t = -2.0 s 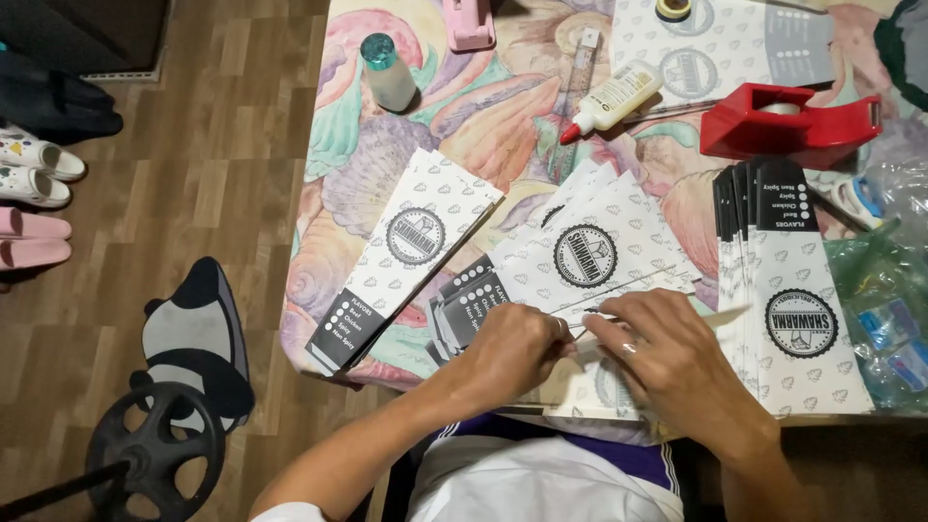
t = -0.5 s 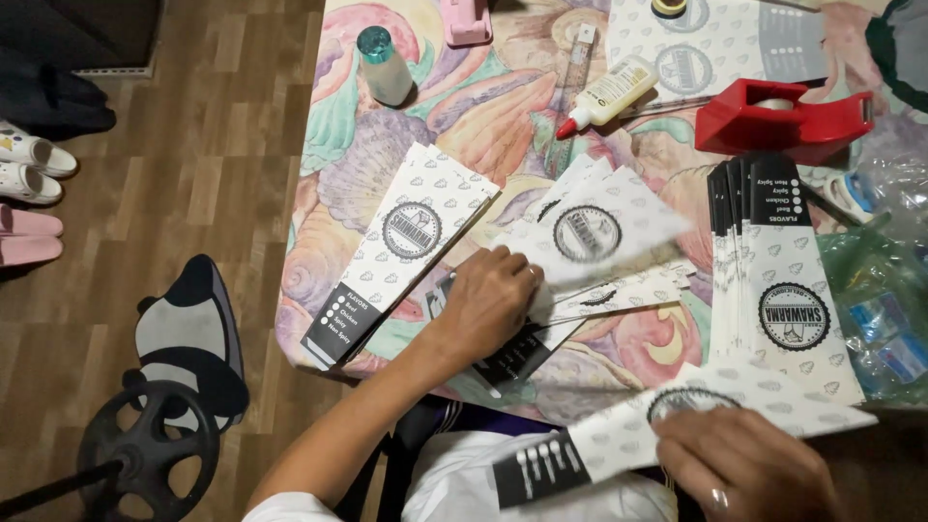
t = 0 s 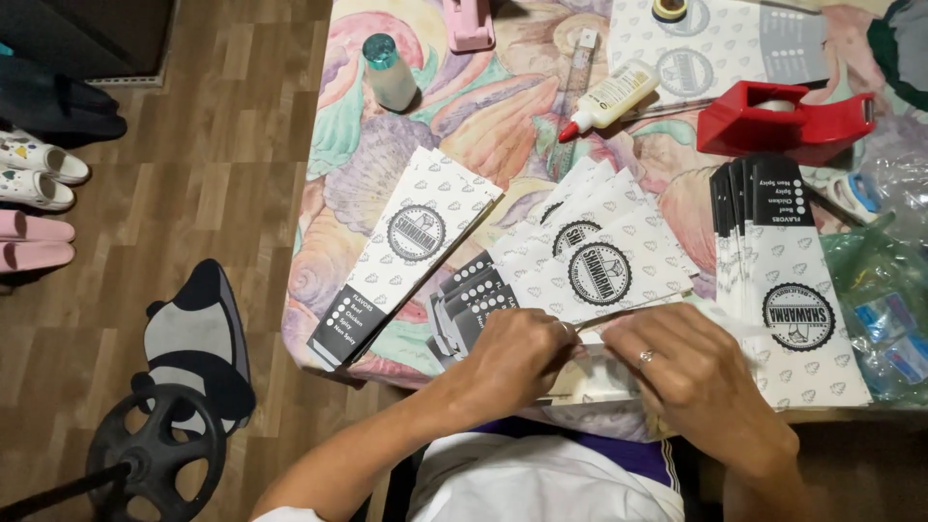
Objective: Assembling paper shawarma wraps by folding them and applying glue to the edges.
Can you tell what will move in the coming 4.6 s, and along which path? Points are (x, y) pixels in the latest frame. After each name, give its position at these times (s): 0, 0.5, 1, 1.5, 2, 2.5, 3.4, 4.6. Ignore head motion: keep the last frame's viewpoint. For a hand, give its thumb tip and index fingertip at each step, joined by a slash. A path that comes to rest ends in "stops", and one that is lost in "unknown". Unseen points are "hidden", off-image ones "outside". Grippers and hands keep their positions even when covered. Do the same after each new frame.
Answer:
folded shawarma wrappers: (609, 370) (594, 373) (591, 373) (587, 374) (598, 370) (595, 370) (590, 369) (659, 438)
printed shawarma wrapper sheet: hidden hidden hidden hidden (605, 321) (568, 271) (562, 262) hidden
left hand: (567, 351)/(556, 359) (584, 359)/(557, 360) (580, 364)/(554, 363) (580, 370)/(550, 369) (550, 330)/(536, 344) (513, 253)/(507, 260) (568, 351)/(547, 355) (530, 262)/(497, 285)
right hand: (621, 350)/(606, 338) (603, 349)/(608, 322) (595, 352)/(591, 335) (586, 355)/(594, 333) (603, 365)/(602, 366) unknown

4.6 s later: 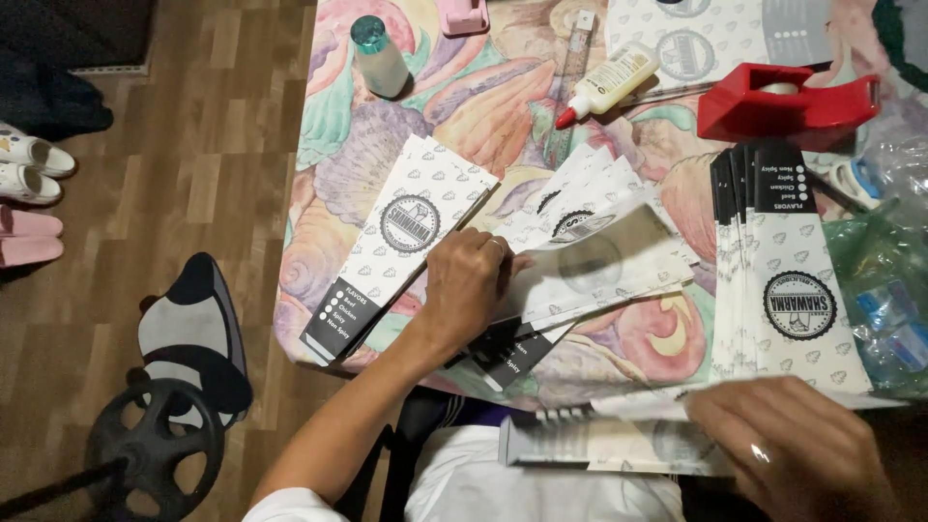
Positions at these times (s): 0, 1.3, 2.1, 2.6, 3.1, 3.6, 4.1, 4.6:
folded shawarma wrappers: (660, 432) (615, 377) (592, 374) (591, 371) (583, 371) (645, 418) (681, 405) (558, 270)
left hand: (527, 253)/(493, 277) (595, 370)/(549, 349) (577, 349)/(556, 360) (568, 343)/(561, 346) (566, 333)/(558, 340) (502, 234)/(495, 236) (550, 317)/(518, 316) (407, 285)/(380, 263)
right hand: (716, 427)/(690, 410) (617, 353)/(636, 359) (592, 354)/(614, 360) (588, 347)/(604, 346) (582, 358)/(594, 339) (694, 502)/(683, 481) (746, 486)/(777, 398) (555, 323)/(547, 297)

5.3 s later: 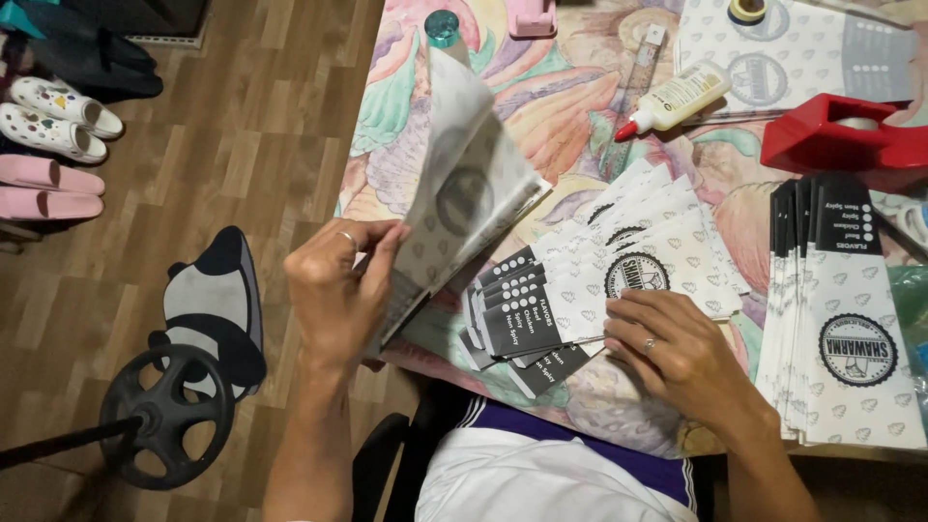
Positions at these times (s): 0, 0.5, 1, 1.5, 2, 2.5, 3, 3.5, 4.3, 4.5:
folded shawarma wrappers: (450, 210) (628, 303) (616, 319) (732, 507) (653, 399) (646, 383) (639, 390) (695, 438) (649, 395) (649, 393)
printed shawarma wrapper sheet: hidden hidden hidden (616, 250) (625, 269) (627, 268) (627, 268) hidden hidden hidden
left hand: (404, 224)/(398, 240) (587, 288)/(577, 286) (609, 311)/(591, 311) (561, 217)/(556, 216) (639, 329)/(604, 331) (622, 357)/(598, 357) (626, 370)/(606, 363) (569, 237)/(561, 235) (611, 363)/(599, 367) (623, 364)/(604, 361)
right hand: (607, 342)/(604, 328) (678, 355)/(693, 332) (627, 315)/(632, 300) (748, 473)/(733, 458) (710, 410)/(700, 394) (669, 365)/(669, 339) (646, 375)/(659, 351) (711, 515)/(715, 504) (656, 372)/(658, 360) (661, 373)/(664, 343)

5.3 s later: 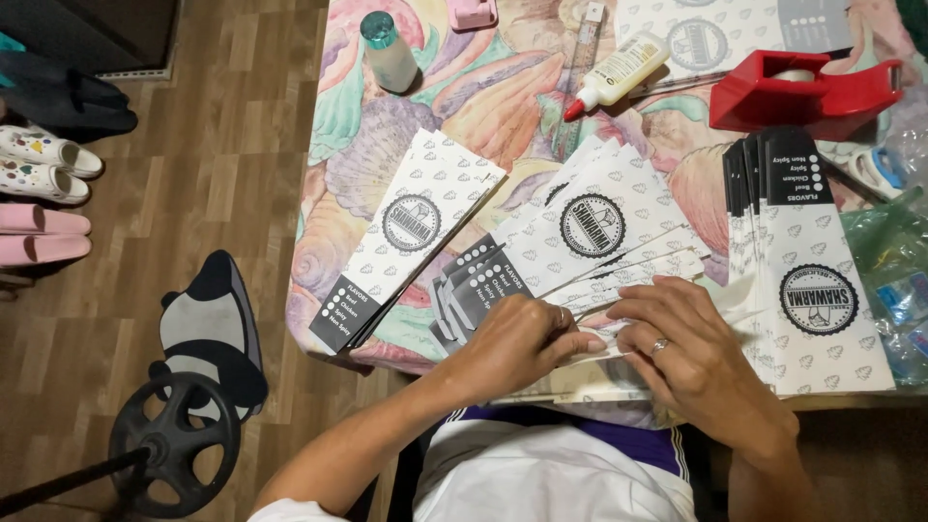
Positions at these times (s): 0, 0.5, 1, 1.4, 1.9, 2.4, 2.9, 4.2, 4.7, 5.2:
folded shawarma wrappers: (603, 368) (633, 370) (668, 454) (607, 371) (605, 361) (596, 367) (594, 366) (612, 378) (605, 377) (597, 379)
printed shawarma wrapper sheet: hidden (589, 279) (568, 227) (567, 244) (567, 244) (567, 244) (567, 244) hidden hidden hidden
printed shawarma wrapper sheet: hidden hidden hidden hidden hidden hidden (601, 309) (580, 267) stops
left hand: (605, 349)/(550, 360) (532, 268)/(531, 276) (551, 254)/(522, 262) (597, 363)/(558, 353) (575, 331)/(570, 342) (593, 346)/(562, 342) (573, 314)/(554, 317) (531, 273)/(521, 263) (587, 348)/(578, 339) (582, 353)/(559, 355)
right hand: (617, 346)/(625, 342) (638, 419)/(651, 417) (723, 470)/(699, 430) (615, 350)/(612, 334) (617, 329)/(638, 335) (604, 349)/(611, 328) (595, 356)/(622, 353) (657, 396)/(646, 376) (644, 373)/(631, 356) (622, 367)/(617, 368)

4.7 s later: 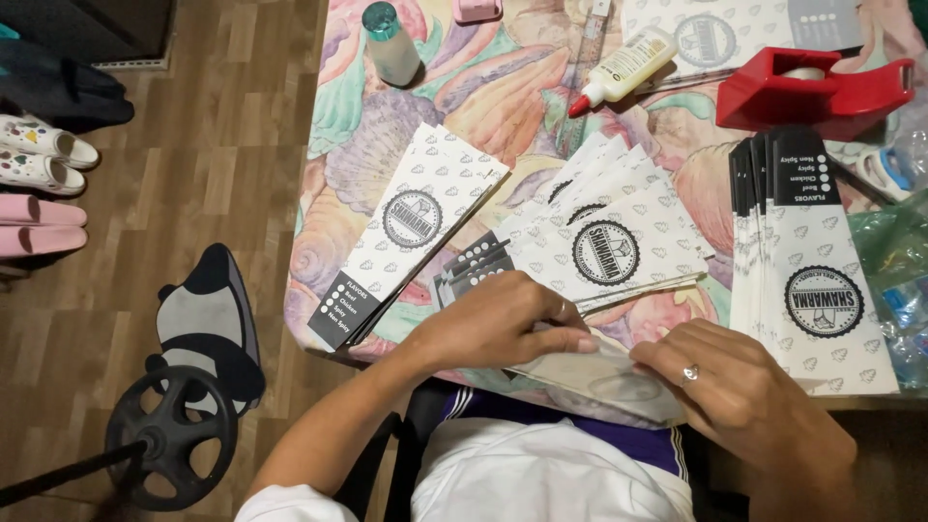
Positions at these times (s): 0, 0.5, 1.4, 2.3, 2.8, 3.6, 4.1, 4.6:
folded shawarma wrappers: (609, 377) (600, 379) (628, 314) (557, 265) (568, 262) (568, 262) hidden hidden
folded shawarma wrappers: (402, 236) (402, 236) (402, 236) (397, 233) (467, 167) (587, 324) (686, 449) (619, 367)
printed shawarma wrapper sheet: hidden hidden hidden hidden hidden hidden (583, 220) (581, 244)
left hand: (592, 348)/(582, 338) (585, 352)/(562, 354) (552, 301)/(539, 305) (404, 270)/(382, 264) (431, 237)/(417, 246) (598, 322)/(570, 316) (531, 181)/(511, 196) (599, 284)/(560, 283)
right hand: (649, 373)/(635, 356) (626, 368)/(622, 368) (768, 357)/(738, 324) (556, 311)/(554, 291) (599, 311)/(598, 283) (605, 317)/(611, 299) (735, 498)/(746, 518) (672, 358)/(659, 342)

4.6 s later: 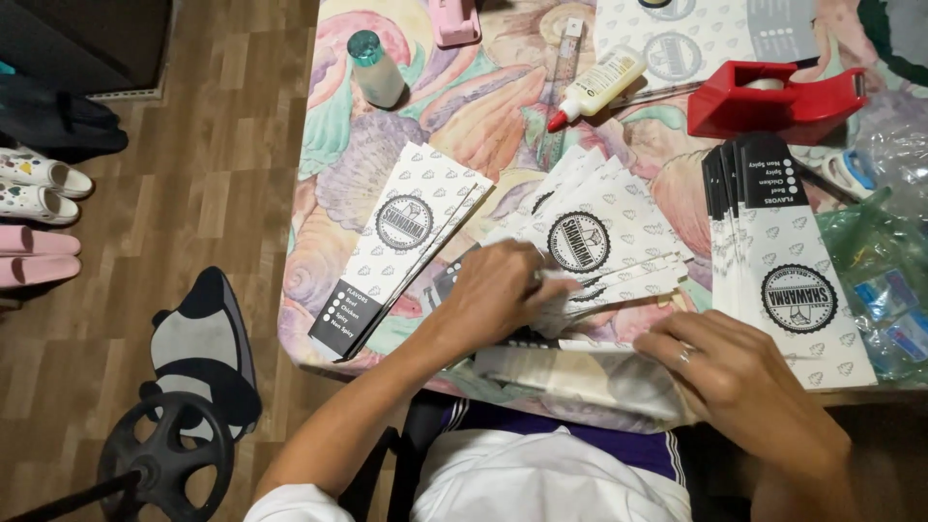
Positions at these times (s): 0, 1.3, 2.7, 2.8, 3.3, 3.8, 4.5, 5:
folded shawarma wrappers: (602, 371) (591, 368) (676, 477) (661, 474) (592, 381) (595, 372) (591, 368) (589, 366)
printed shawarma wrapper sheet: hidden hidden (554, 226) (561, 248) (562, 266) stops
left hand: (580, 291)/(545, 293) (588, 346)/(568, 341) (496, 238)/(509, 217) (506, 250)/(514, 222) (574, 310)/(510, 312) (567, 334)/(563, 339) (560, 333)/(566, 339) (586, 337)/(560, 341)
right hand: (652, 360)/(638, 346) (599, 338)/(610, 327) (735, 521)/(701, 509) (718, 497)/(705, 491) (627, 379)/(631, 361) (613, 343)/(631, 340) (606, 345)/(613, 332) (596, 344)/(620, 343)

